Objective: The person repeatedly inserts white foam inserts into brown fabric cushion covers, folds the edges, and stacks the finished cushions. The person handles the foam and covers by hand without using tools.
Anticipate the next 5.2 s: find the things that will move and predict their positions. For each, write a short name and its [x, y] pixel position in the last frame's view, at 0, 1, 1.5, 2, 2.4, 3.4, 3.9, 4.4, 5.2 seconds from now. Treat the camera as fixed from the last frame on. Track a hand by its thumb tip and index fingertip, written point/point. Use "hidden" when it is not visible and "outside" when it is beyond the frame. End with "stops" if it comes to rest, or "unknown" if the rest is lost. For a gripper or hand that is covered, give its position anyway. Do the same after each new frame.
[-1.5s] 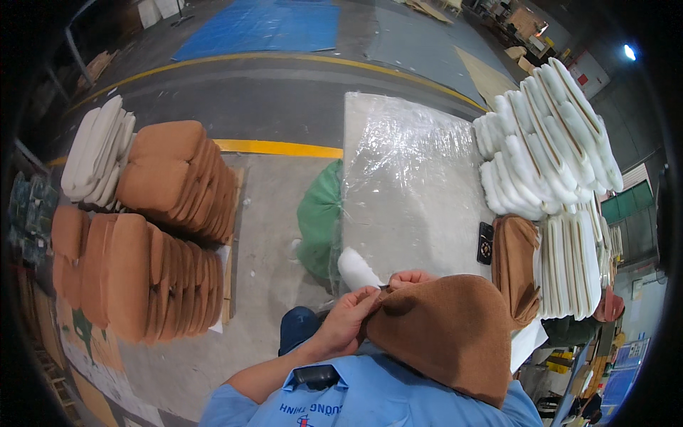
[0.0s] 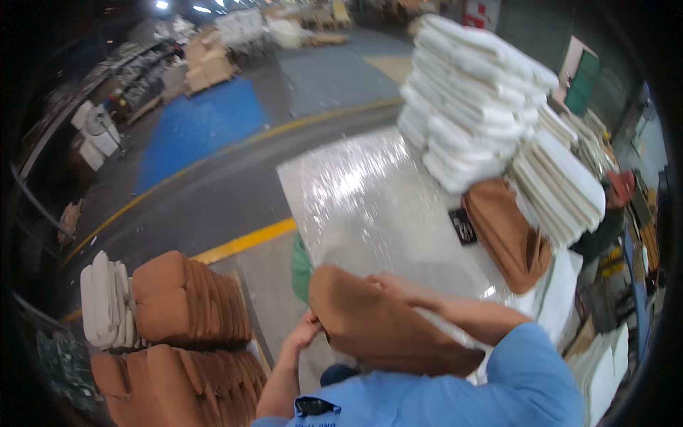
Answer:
brown fabric cushion cover: [384, 326] [392, 330] [390, 335] [396, 325] [397, 326] [399, 349] [411, 362] [429, 389] [403, 388]
white foam insert: [443, 326] [376, 377] [449, 377] [382, 367] [384, 369] [460, 367] [454, 367] [457, 381] [451, 379]
left hand: [324, 324]/[327, 309] [334, 317]/[338, 304] [331, 314]/[337, 303] [348, 308]/[351, 297] [357, 305]/[359, 294] [338, 267]/[350, 260] [437, 338]/[426, 339] [468, 362]/[469, 364] [405, 411]/[418, 417]
right hand: [363, 298]/[355, 287] [482, 368]/[482, 364] [458, 395]/[458, 386] [475, 369]/[480, 361] [476, 374]/[478, 369] [453, 390]/[459, 382] [455, 385]/[460, 378] [416, 414]/[425, 409] [424, 396]/[418, 385]

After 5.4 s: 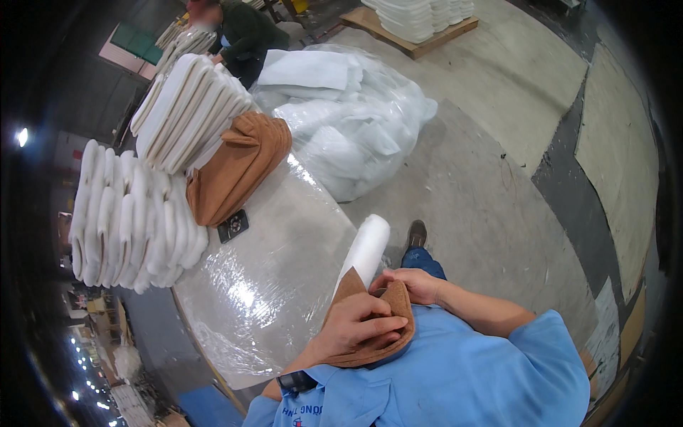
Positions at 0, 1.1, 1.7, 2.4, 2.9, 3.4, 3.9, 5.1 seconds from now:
brown fabric cushion cover: [374, 320] [366, 324] [356, 328] [340, 330] [335, 324] [339, 330] [343, 317] [338, 316]
white foam insert: [365, 251] [370, 247] [373, 243] [370, 244] [371, 241] [373, 243] [371, 235] [372, 234]
left hand: [396, 336]/[403, 323] [378, 303]/[365, 286] [377, 286]/[378, 297] [377, 291]/[384, 285] [377, 280]/[367, 285] [376, 291]/[361, 287] [387, 275]/[376, 272] [379, 278]/[368, 276]
right hand: [385, 270]/[371, 289] [385, 270]/[387, 265] [390, 277]/[379, 270] [377, 304]/[365, 292] [383, 299]/[398, 293] [386, 292]/[393, 281] [389, 273]/[383, 277] [378, 281]/[376, 284]

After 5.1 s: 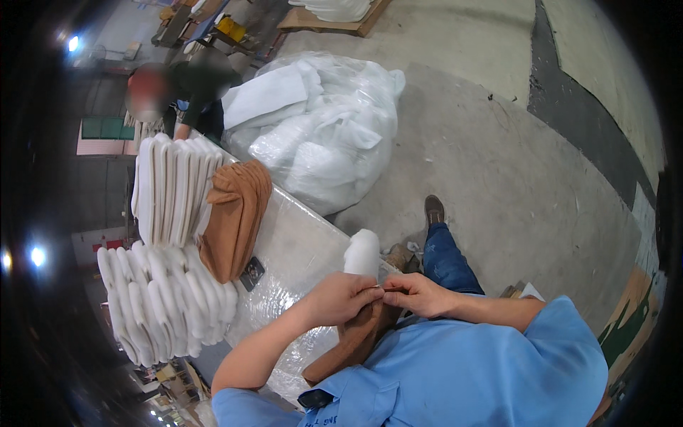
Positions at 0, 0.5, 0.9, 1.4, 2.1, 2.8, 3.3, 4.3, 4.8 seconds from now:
brown fabric cushion cover: [352, 344] [351, 324] [351, 297] [357, 276] [372, 296] [369, 300] [374, 293] [391, 316] [393, 303]
white foam insert: [362, 255] [365, 250] [360, 230] [363, 227] [371, 242] [372, 245] [379, 244] [374, 259] [376, 250]
left hand: [380, 298]/[371, 297] [372, 282]/[370, 269] [366, 257]/[366, 246] [365, 235]/[371, 236] [377, 248]/[380, 242] [372, 250]/[374, 251] [372, 244]/[378, 247] [371, 280]/[375, 292] [363, 268]/[366, 275]
right hand: [382, 299]/[384, 301] [378, 280]/[378, 272] [370, 255]/[369, 254] [373, 235]/[374, 242] [388, 253]/[382, 252] [383, 250]/[387, 259] [387, 247]/[387, 259] [390, 228]/[383, 248] [379, 229]/[376, 255]

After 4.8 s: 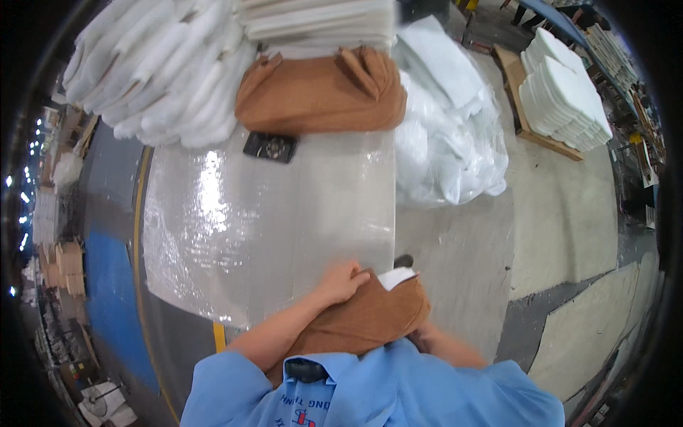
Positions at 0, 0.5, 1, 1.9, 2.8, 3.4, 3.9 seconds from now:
brown fabric cushion cover: [357, 322] [358, 307] [349, 310] [316, 292] [427, 287] [423, 296] [419, 276]
white foam insert: [395, 278] [395, 274] [403, 267] [235, 291] [327, 208] [313, 204] [319, 141]
left hand: [367, 273]/[357, 276] [352, 278]/[339, 282] [328, 293]/[317, 292] [285, 307]/[283, 292] [360, 280]/[369, 279] [347, 272]/[342, 247] [342, 195]/[340, 185]
right hand: [422, 276]/[388, 279] [404, 272]/[381, 273] [408, 271]/[399, 269] [382, 318]/[359, 276] [444, 330]/[451, 281] [437, 336]/[444, 296] [427, 334]/[445, 290]

